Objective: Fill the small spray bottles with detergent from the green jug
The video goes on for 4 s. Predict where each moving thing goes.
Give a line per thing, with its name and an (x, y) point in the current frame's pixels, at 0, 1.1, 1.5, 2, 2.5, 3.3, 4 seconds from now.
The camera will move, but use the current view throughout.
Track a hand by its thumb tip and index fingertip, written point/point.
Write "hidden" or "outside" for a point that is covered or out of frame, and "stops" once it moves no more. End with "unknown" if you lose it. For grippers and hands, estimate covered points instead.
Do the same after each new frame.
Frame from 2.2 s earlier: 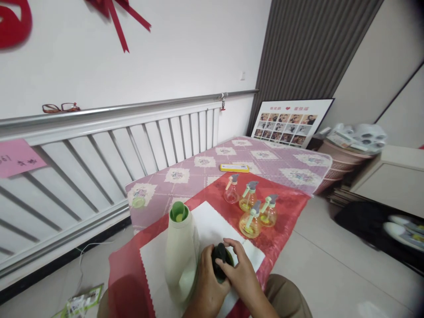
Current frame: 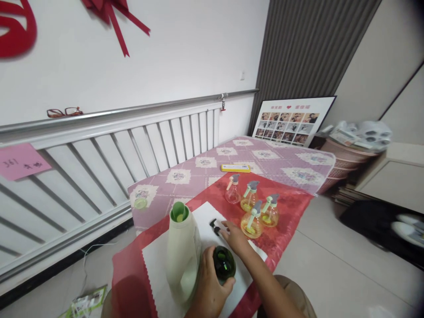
pale green detergent jug: (183, 255) (183, 255) (183, 249) (188, 245) (188, 245) (189, 245) (189, 242)
dark green round bottle: (223, 264) (227, 271) (225, 252) (221, 229) (221, 227) (206, 200) (205, 197)
left hand: (226, 280)/(213, 247) (228, 303)/(210, 242) (210, 290)/(191, 245) (177, 277)/(166, 258) unknown
right hand: (219, 227)/(220, 223) (228, 288)/(231, 246) (224, 270)/(227, 223) (216, 242)/(226, 206) (217, 239)/(224, 204) (211, 213)/(199, 185) (209, 206)/(195, 184)

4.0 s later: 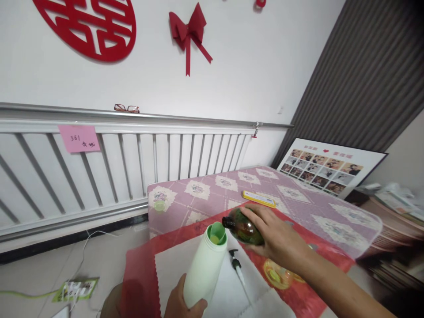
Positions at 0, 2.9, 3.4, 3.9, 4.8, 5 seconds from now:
dark green round bottle: (246, 226) (244, 220) stops
right hand: (248, 237)/(238, 210) (253, 229)/(236, 209) (255, 221)/(236, 209) (257, 220)/(236, 209) stops

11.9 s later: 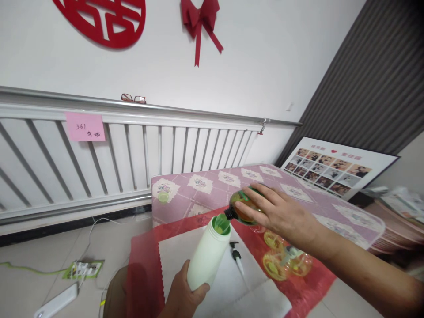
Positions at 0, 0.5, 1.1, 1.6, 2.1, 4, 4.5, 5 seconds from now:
pale green detergent jug: (209, 254) (209, 252) (210, 253) (209, 253) (210, 254) (202, 264) stops
dark green round bottle: (246, 207) (245, 205) (244, 203) (241, 203) (240, 202) (235, 300) (229, 309) (227, 308)
left hand: (203, 286)/(194, 263) (203, 285)/(197, 267) (202, 285)/(198, 268) (202, 285)/(197, 267) (202, 284)/(195, 264) outside/(222, 280) outside/(224, 283) outside/(221, 283)
right hand: (257, 205)/(240, 203) (255, 203)/(237, 203) (251, 202)/(232, 204) (247, 205)/(229, 205) (242, 205)/(228, 205) (230, 317)/(243, 280) (255, 293)/(248, 275) (234, 252)/(236, 248)

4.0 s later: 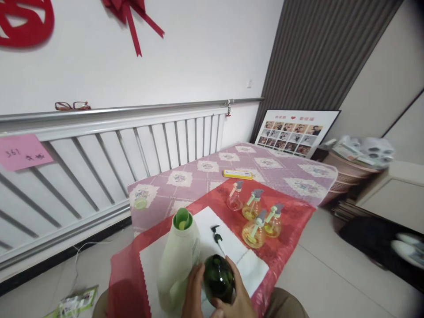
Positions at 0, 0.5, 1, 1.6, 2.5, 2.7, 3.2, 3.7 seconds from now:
dark green round bottle: (219, 279) (214, 290) stops
black pump head with tube: (217, 236) (217, 236) (218, 234) (244, 233) (217, 276) (215, 276) stops
right hand: (216, 297)/(225, 259) (235, 267)/(228, 253) (215, 235)/(217, 231) (244, 244)/(245, 234) (214, 285)/(208, 267) (214, 289)/(209, 265) (210, 288)/(210, 277) (214, 290)/(210, 272)

